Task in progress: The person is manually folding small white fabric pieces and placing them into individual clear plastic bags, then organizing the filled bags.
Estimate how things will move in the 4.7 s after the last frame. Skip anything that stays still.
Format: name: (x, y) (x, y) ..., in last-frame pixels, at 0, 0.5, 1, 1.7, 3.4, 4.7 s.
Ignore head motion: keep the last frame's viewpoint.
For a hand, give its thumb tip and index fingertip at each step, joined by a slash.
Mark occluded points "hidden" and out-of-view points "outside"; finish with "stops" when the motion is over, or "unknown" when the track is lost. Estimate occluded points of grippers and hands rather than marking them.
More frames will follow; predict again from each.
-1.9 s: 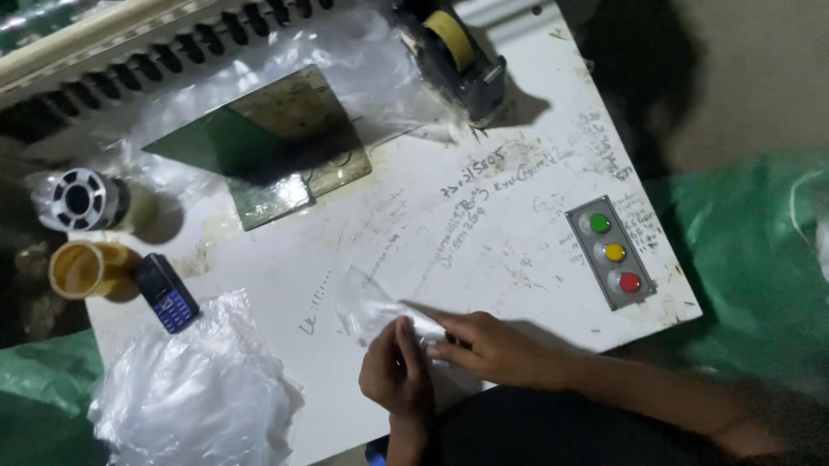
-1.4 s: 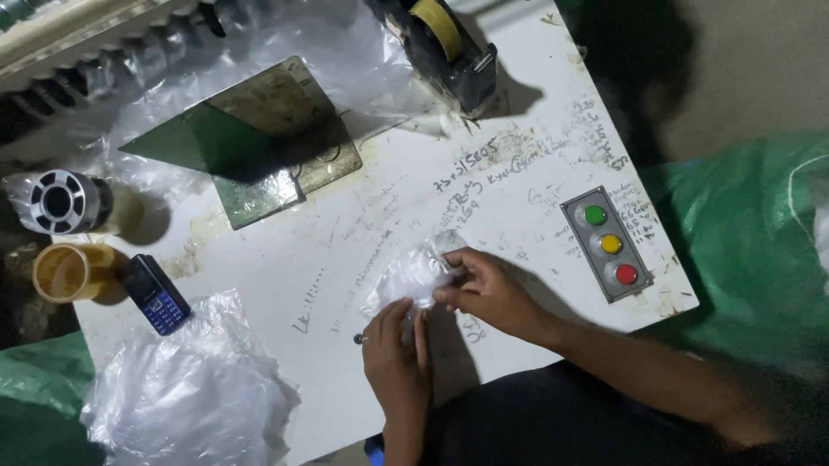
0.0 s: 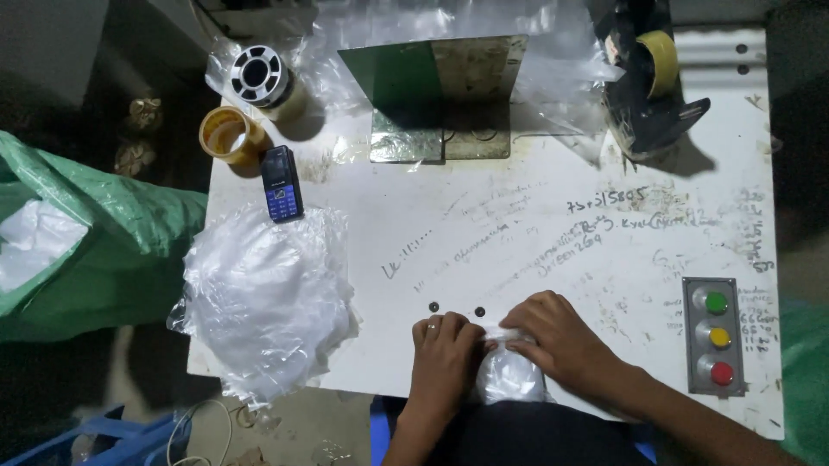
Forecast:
small packet of folded white plastic: (508, 369) (508, 369) (478, 340) (497, 312) hidden hidden
left hand: (492, 341)/(479, 334) (484, 336)/(476, 339) (457, 357)/(450, 363) (510, 345)/(508, 342) (505, 285)/(502, 282) (489, 274)/(490, 268)
right hand: (508, 345)/(502, 332) (507, 340)/(508, 332) (662, 169)/(678, 157) (669, 177)/(678, 201) outside/(828, 284) (503, 272)/(497, 272)

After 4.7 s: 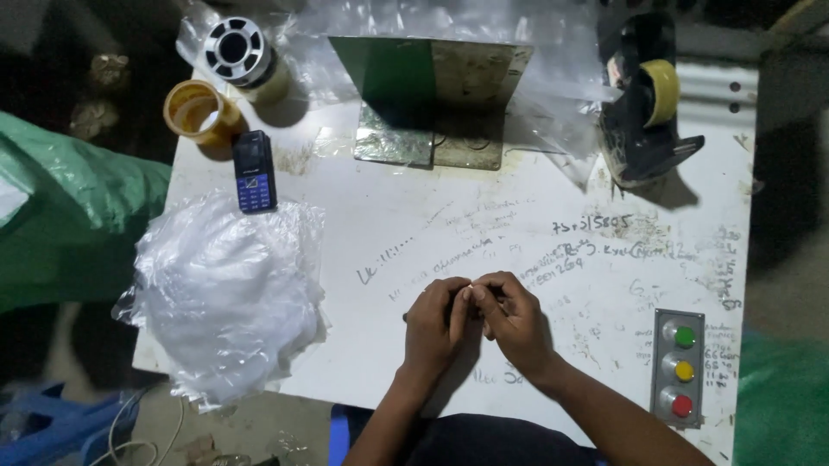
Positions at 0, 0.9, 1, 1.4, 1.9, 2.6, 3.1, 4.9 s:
left hand: (467, 290)/(469, 284) (465, 299)/(468, 291) (469, 296)/(468, 286) (471, 295)/(470, 284) (470, 295)/(469, 282) (471, 296)/(469, 281) (470, 295)/(470, 282) (271, 53)/(250, 41)
right hand: (482, 289)/(475, 288) (478, 290)/(475, 291) (480, 285)/(476, 288) (482, 287)/(478, 290) (483, 288)/(477, 291) (482, 286)/(476, 291) (482, 286)/(476, 293) (640, 160)/(648, 141)

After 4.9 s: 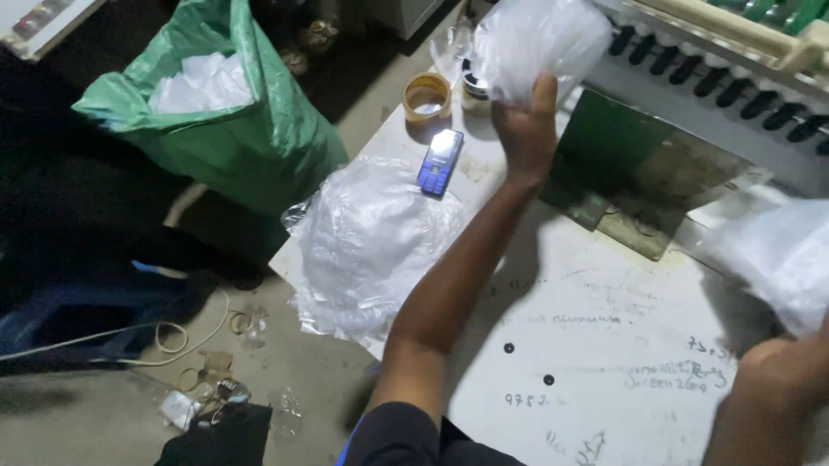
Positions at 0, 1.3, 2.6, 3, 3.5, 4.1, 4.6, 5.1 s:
stack of translucent white plastic sheets: (777, 259) outside outside (635, 453) (630, 443) (576, 430) (613, 436) (641, 434)
stack of translucent white plastic sheets: (541, 45) (562, 309) stops
small clear plastic bag: hidden hidden hidden (479, 305) (491, 305) (558, 383) (580, 371) (641, 434)
left hand: (550, 79)/(524, 62) (579, 448)/(556, 433) (444, 265)/(421, 254) (448, 284)/(447, 295) (480, 311)/(469, 313) (572, 394)/(567, 377) (632, 430)/(628, 418) outside
right hand: (828, 318)/outside outside (668, 458)/(684, 440) (636, 455)/(641, 434) (629, 451)/(633, 427) (590, 452)/(611, 421) (618, 433)/(628, 402) (642, 457)/(640, 441)

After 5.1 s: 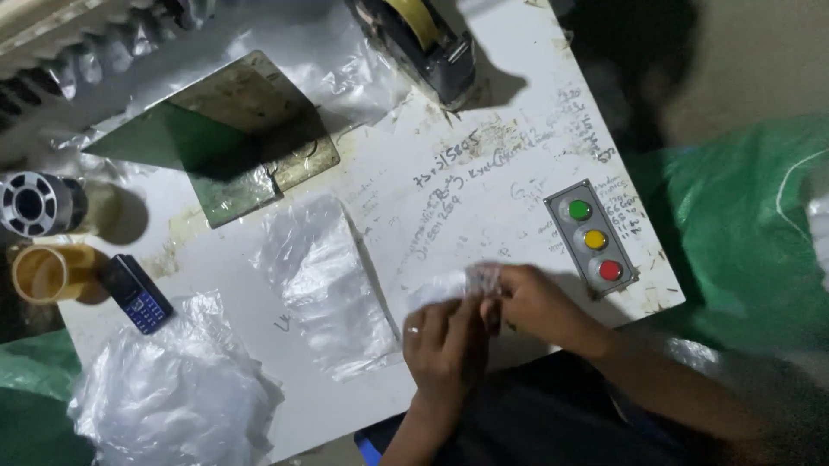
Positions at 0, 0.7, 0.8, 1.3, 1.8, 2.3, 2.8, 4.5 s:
stack of translucent white plastic sheets: (447, 295) (442, 290) (435, 278) (461, 339) (458, 345) (416, 305) (420, 310) outside
small clear plastic bag: (447, 295) (442, 290) (435, 278) (461, 339) (458, 345) (416, 305) (420, 310) outside
left hand: (482, 301)/(470, 291) (432, 276)/(421, 247) (428, 282)/(422, 266) (449, 325)/(439, 324) (442, 320)/(426, 315) (408, 324)/(405, 340) (452, 336)/(451, 341) outside
right hand: (478, 293)/(473, 280) (451, 295)/(439, 263) (455, 343)/(434, 305) (469, 326)/(456, 301) (454, 319)/(458, 305) (458, 103)/(468, 94) (477, 93)/(501, 105) outside

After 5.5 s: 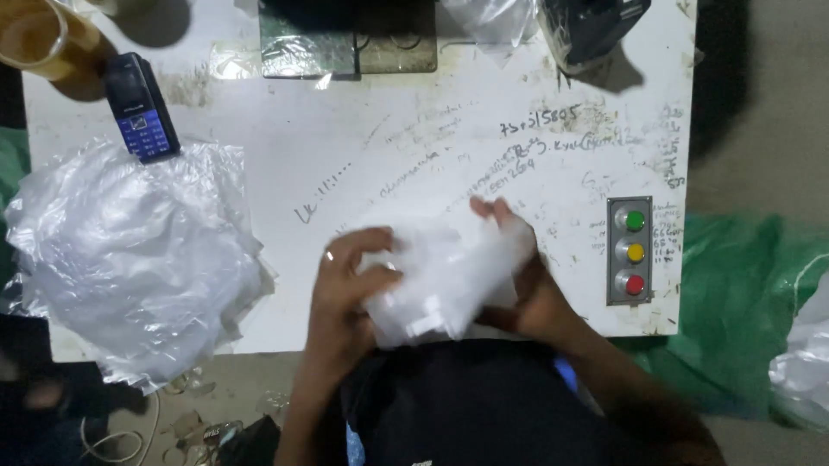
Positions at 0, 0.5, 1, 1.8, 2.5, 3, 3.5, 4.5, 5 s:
stack of translucent white plastic sheets: (447, 278) (455, 334) (456, 289) (499, 258) (488, 264) (449, 282) (431, 285) (444, 272) (450, 269)
small clear plastic bag: hidden hidden hidden (276, 265) (303, 268) (388, 276) (401, 248) (399, 262) (444, 270)
left hand: (419, 298)/(398, 282) (430, 324)/(404, 363) (426, 305)/(423, 282) (271, 273)/(261, 288) (285, 267)/(291, 274) (395, 271)/(403, 275) (412, 256)/(403, 263) (462, 291)/(443, 302) (492, 299)/(488, 287)
right hand: (462, 322)/(505, 205) (473, 406)/(451, 330) (459, 301)/(459, 272) (484, 274)/(499, 239) (479, 280)/(494, 257) (447, 290)/(456, 260) (447, 301)/(445, 279) (473, 287)/(460, 245) (507, 297)/(485, 277)

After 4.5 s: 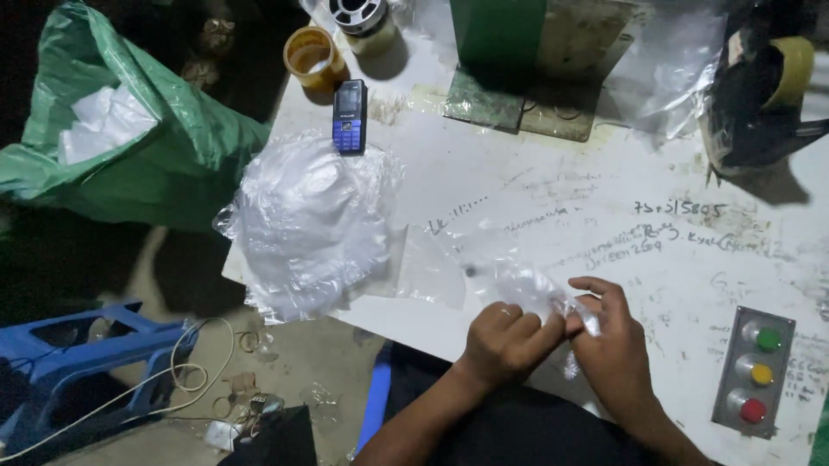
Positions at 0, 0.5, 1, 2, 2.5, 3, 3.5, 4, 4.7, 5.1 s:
stack of translucent white plastic sheets: (551, 304) (555, 305) (588, 299) (565, 358) (567, 342) (553, 352) (552, 349) (570, 282) (625, 287) (633, 320)
small clear plastic bag: (516, 278) (551, 302) (588, 299) (565, 358) (567, 342) (553, 352) (552, 349) (570, 282) (625, 287) (633, 320)
left hand: (576, 318)/(551, 323) (604, 335)/(601, 324) (568, 316)/(568, 275) (546, 325)/(546, 323) (554, 319)/(540, 314) (549, 328)/(556, 311) (540, 324)/(533, 312) (559, 303)/(556, 312) (633, 328)/(634, 327) (590, 302)/(579, 301)
right hand: (576, 327)/(573, 285) (602, 354)/(584, 327) (582, 313)/(598, 294) (577, 340)/(572, 328) (569, 353)/(583, 303) (563, 346)/(563, 320) (563, 326)/(567, 318) outside (704, 280)/(692, 295) (674, 310)/(691, 324)

